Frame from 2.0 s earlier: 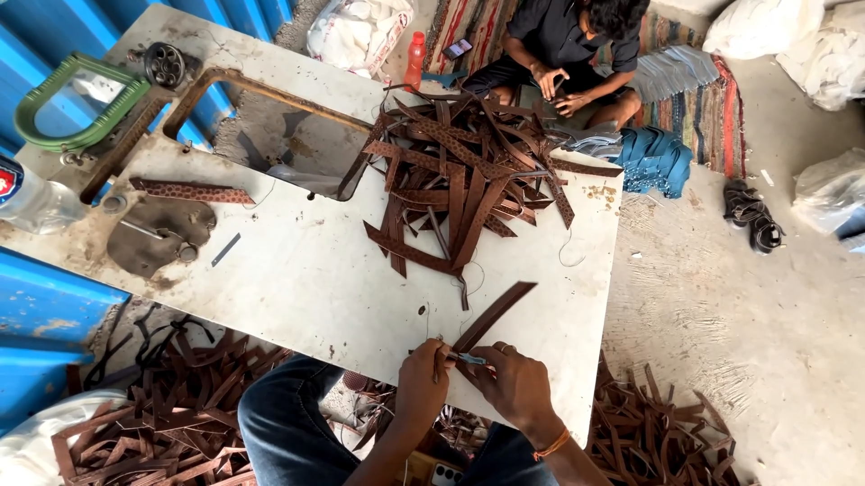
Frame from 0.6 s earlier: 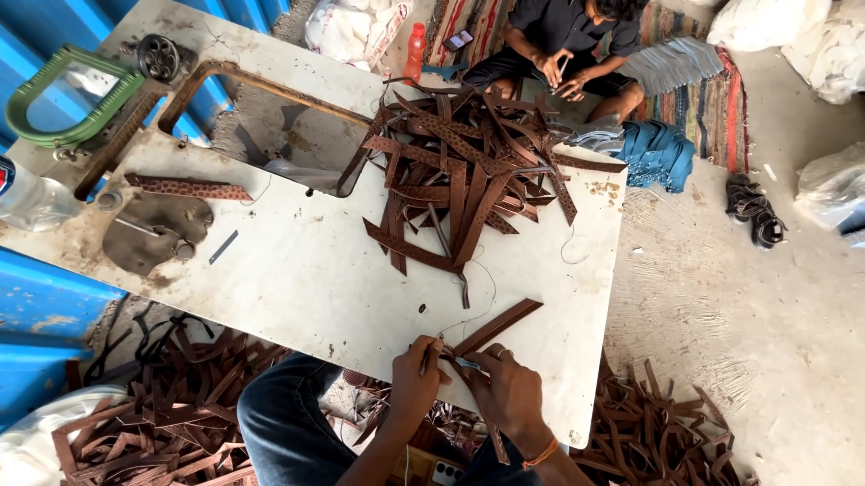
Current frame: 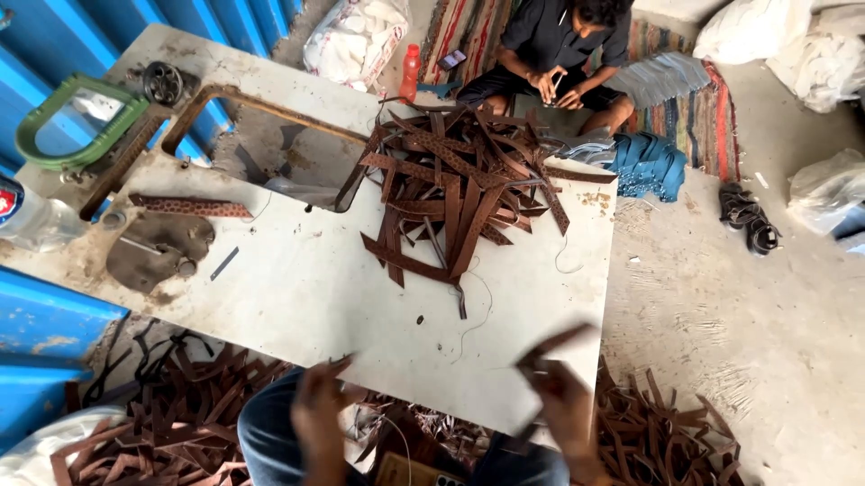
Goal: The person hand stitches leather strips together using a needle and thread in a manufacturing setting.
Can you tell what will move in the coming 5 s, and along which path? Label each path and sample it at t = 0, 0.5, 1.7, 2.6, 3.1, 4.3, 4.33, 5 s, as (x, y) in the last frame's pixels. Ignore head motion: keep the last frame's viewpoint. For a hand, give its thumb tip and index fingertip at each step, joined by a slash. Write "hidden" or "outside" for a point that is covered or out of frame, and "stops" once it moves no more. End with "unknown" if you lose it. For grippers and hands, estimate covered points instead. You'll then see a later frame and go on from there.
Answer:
small thread snips: hidden hidden hidden (466, 367) (491, 361) (479, 379) (480, 379) (457, 370)
brown leather Y-shaped strap: (450, 277) (450, 277) (452, 349) (443, 351) stops
left hand: (362, 385)/(377, 385) (437, 445)/(438, 433) (453, 354)/(445, 337) (436, 379)/(437, 361) (436, 384)/(442, 367) (440, 368)/(437, 364) stops
right hand: (516, 380)/(521, 376) (397, 388)/(389, 359) (487, 430)/(481, 426) (457, 364)/(465, 346) (487, 368)/(491, 349) (463, 376)/(467, 379) (464, 377)/(470, 379) (464, 375)/(463, 366)

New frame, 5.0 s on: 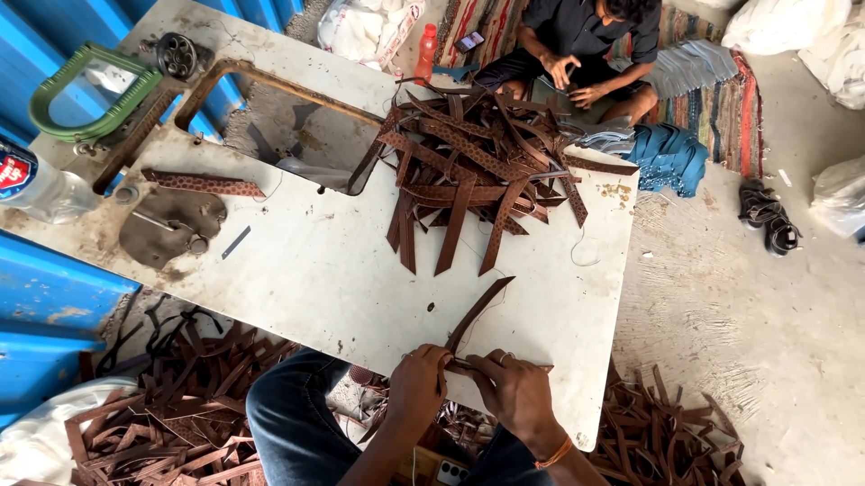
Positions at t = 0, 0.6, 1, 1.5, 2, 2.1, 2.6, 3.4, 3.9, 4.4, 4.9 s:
left hand: (443, 361)/(444, 356) (447, 363)/(445, 359) (443, 362)/(443, 359) (444, 363)/(443, 358) (446, 376)/(446, 362) (446, 384)/(448, 363) (444, 370)/(442, 357) (440, 362)/(438, 356) (448, 378)/(443, 357) (448, 373)/(444, 361) (432, 357)/(430, 357)

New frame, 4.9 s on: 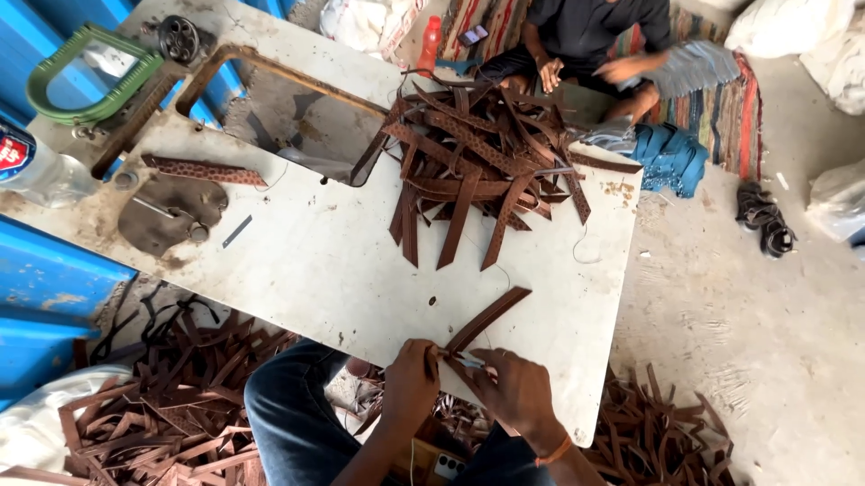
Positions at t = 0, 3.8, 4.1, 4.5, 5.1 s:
small thread snips: (469, 362) hidden (502, 363) (494, 358) (489, 351)
brown leather Y-shaped strap: (456, 221) (450, 346) (455, 350) (455, 348) (449, 342)
right hand: (473, 371)/(473, 356) (499, 362)/(495, 352) (488, 363)/(496, 352) (486, 358)/(494, 348) (492, 355)/(484, 332)

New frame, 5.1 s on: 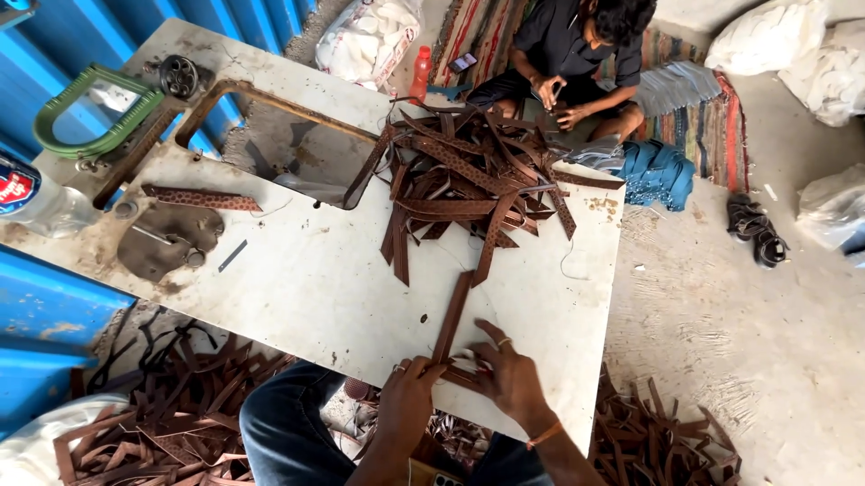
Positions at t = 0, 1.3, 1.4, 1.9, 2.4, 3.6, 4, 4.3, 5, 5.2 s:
small thread snips: (481, 363) (465, 371) (464, 371) (464, 372) (460, 367) (468, 368) (467, 371) (467, 373) (457, 372) (458, 369)
left hand: (427, 386)/(440, 369) (443, 374)/(445, 366) (443, 373)/(445, 366) (441, 368)/(445, 364) (438, 379)/(441, 368) (443, 374)/(446, 367) (440, 373)/(442, 368) (438, 375)/(442, 369) (435, 376)/(435, 367) (430, 368)/(431, 363)
right hand: (485, 367)/(476, 345) (472, 376)/(469, 363) (470, 375)/(467, 363) (472, 374)/(466, 369) (469, 372)/(464, 361) (475, 369)/(464, 361) (458, 371)/(459, 364) (466, 380)/(462, 367) stops

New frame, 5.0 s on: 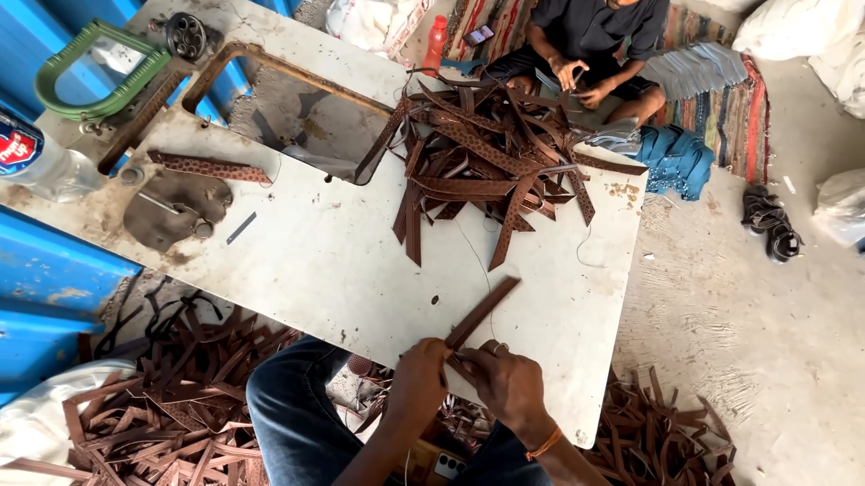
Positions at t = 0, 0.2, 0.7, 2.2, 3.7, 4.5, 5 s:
small thread snips: (464, 358) (465, 355) (464, 355) (467, 354) (461, 354) (560, 362) hidden
brown leather Y-shaped strap: (454, 342) (450, 339) (452, 340) (451, 340) (452, 340) (537, 340) hidden
left hand: (441, 361)/(441, 352) (437, 352)/(438, 348) (439, 365)/(439, 353) (432, 356)/(435, 349) (431, 360)/(436, 348) (345, 396)/(355, 392) unknown
right hand: (469, 366)/(465, 355) (469, 364)/(469, 350) (468, 361)/(463, 346) (465, 361)/(469, 347) (460, 356)/(461, 344) (533, 362)/(535, 361) (459, 284)/(466, 275)

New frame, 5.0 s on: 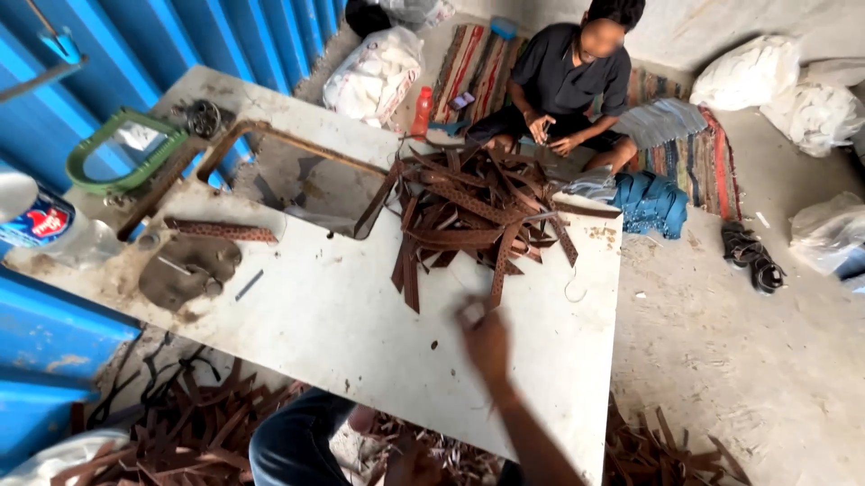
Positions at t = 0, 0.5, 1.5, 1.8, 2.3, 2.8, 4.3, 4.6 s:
brown leather Y-shaped strap: (501, 262) (484, 308) (448, 372) stops
right hand: (455, 323)/(460, 314) (521, 332)/(524, 325) (454, 398)/(454, 387) (472, 408)/(477, 386) (472, 399)/(472, 388) (468, 395)/(468, 389) stops

